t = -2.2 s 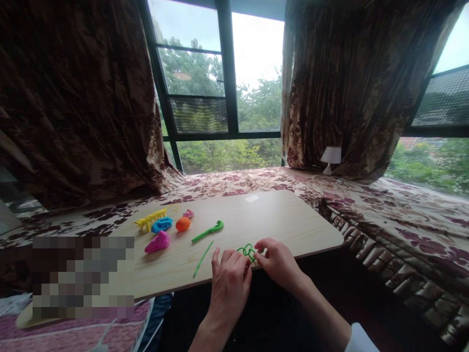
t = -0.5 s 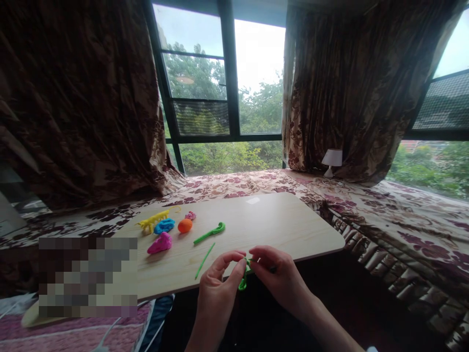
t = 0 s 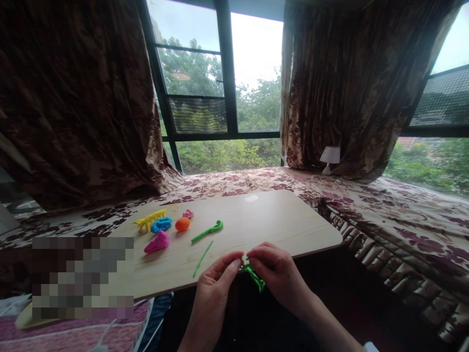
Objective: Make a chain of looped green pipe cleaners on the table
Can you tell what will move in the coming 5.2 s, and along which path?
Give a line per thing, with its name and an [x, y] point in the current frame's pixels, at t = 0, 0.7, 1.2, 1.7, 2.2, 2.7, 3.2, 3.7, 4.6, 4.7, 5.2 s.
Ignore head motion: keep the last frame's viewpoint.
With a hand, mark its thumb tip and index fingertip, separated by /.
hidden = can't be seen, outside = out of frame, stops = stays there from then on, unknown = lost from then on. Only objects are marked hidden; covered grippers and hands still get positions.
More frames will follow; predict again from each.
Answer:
green looped chain: [253, 277] [254, 279] [254, 289] [253, 283] [247, 281] [253, 291] [252, 283] [241, 272] [244, 277] [242, 280] [238, 274]
left hand: [240, 262]/[241, 253] [246, 266]/[244, 262] [245, 268]/[243, 262] [244, 267]/[243, 260] [244, 267]/[242, 261] [246, 268]/[245, 261] [245, 268]/[247, 264] [231, 262]/[238, 260] [242, 267]/[244, 267] [238, 265]/[241, 267] [233, 264]/[235, 262]
right hand: [253, 261]/[247, 261] [252, 265]/[247, 267] [253, 271]/[244, 271] [254, 265]/[245, 266] [255, 266]/[246, 267] [255, 268]/[252, 273] [253, 265]/[246, 264] [246, 270]/[245, 275] [245, 262]/[242, 266] [245, 262]/[241, 270] [246, 277]/[243, 280]

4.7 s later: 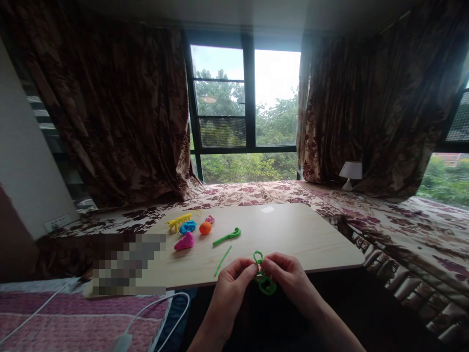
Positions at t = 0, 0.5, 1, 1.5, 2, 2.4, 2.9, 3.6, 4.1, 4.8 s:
green looped chain: [263, 275] [259, 271] [257, 271] [257, 266] [257, 266] [262, 274] [258, 268] [258, 266] [277, 243] [273, 226]
left hand: [259, 262]/[261, 265] [254, 262]/[255, 261] [249, 262]/[250, 259] [262, 271]/[256, 258] [264, 273]/[257, 257] [267, 279]/[262, 262] [262, 272]/[256, 257] [261, 265]/[254, 251] [253, 263]/[251, 253] [269, 228]/[270, 226]
right hand: [265, 260]/[261, 268] [265, 276]/[262, 279] [271, 280]/[268, 270] [272, 270]/[270, 270] [268, 270]/[266, 268] [275, 263]/[264, 245] [269, 267]/[267, 267] [267, 266]/[265, 266] [297, 234]/[294, 234] [280, 226]/[278, 230]

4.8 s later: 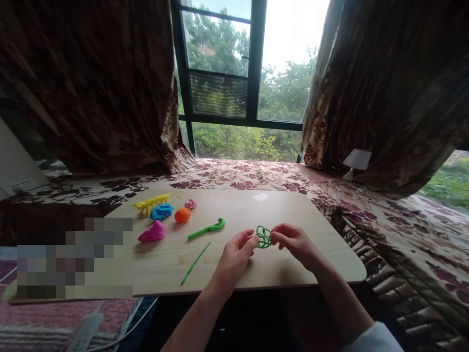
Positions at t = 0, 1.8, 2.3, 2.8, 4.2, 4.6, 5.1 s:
green looped chain: [263, 237] [261, 218] [256, 242] [259, 233] stops
right hand: [272, 234]/[269, 237] [268, 219]/[269, 222] [264, 227]/[262, 227] [286, 219]/[284, 217] [287, 237]/[277, 227] [266, 249]/[258, 245] [237, 273]/[225, 261]

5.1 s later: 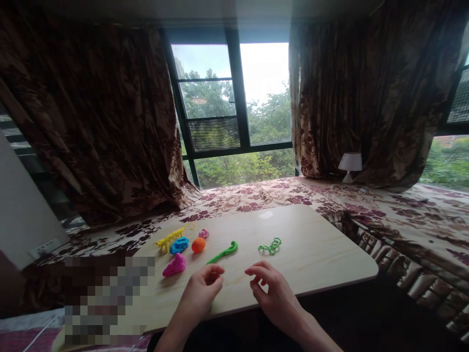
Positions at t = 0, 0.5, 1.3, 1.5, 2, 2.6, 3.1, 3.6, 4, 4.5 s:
green looped chain: [270, 247] [270, 247] [270, 247] [270, 247] [270, 247] [270, 247] [270, 247] [264, 246] [253, 276] [237, 314]
thin green strip: [222, 278] [223, 285] [247, 298] [247, 297] [241, 291] [245, 301] [246, 300] [232, 303] [236, 295] [232, 291]
left hand: [223, 275]/[224, 271] [223, 277]/[219, 284] [242, 308]/[248, 305] [243, 310]/[247, 321] [231, 302]/[228, 288] [237, 297]/[235, 285] [238, 299]/[236, 291] [229, 296]/[228, 290] [234, 293]/[232, 288] [231, 289]/[225, 286]
right hand: [255, 280]/[244, 270] [247, 289]/[234, 276] [254, 297]/[245, 296] [254, 293]/[244, 289] [255, 292]/[250, 288] [254, 297]/[253, 290] [261, 280]/[256, 274] [264, 249]/[264, 249] [252, 266]/[252, 271] [239, 291]/[237, 294]

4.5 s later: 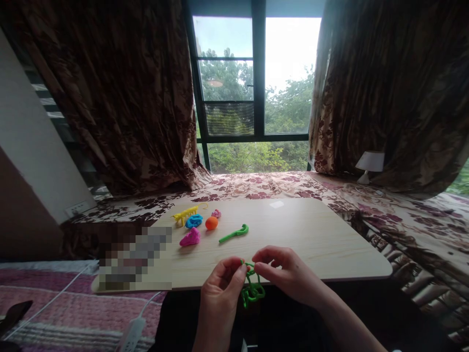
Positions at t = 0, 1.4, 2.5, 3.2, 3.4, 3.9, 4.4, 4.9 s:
green looped chain: [252, 287] [261, 298] [263, 284] [260, 286] [258, 291] [256, 296] [258, 297] [257, 301]
thin green strip: [247, 268] [248, 274] [242, 277] [237, 270] [233, 265] [235, 265] [239, 267] [241, 270]
left hand: [249, 265]/[243, 262] [256, 278]/[250, 272] [237, 270]/[236, 263] [226, 262]/[223, 256] [223, 258]/[222, 253] [229, 261]/[227, 256] [236, 264]/[234, 257] [241, 266]/[239, 260]
right hand: [257, 268]/[254, 271] [266, 263]/[258, 269] [272, 273]/[269, 281] [269, 276]/[266, 284] [266, 280]/[264, 289] [264, 284]/[262, 293] [264, 287]/[263, 296] [265, 292]/[262, 301]

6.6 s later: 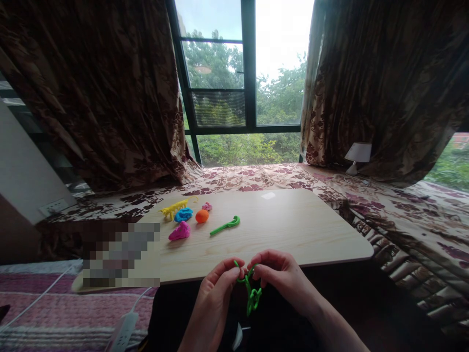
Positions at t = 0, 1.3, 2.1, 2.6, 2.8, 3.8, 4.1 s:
thin green strip: [243, 274] [249, 270] [249, 276] [248, 269] stops
left hand: [240, 267]/[244, 262] [247, 269]/[253, 268] [248, 274]/[253, 272] [245, 269]/[250, 270] [244, 268]/[250, 265] [251, 272]/[254, 272] [250, 270]/[250, 268]
right hand: [256, 269]/[253, 268] [256, 273]/[249, 273] [255, 274]/[250, 278] [258, 266]/[251, 270] [255, 270]/[253, 279] stops

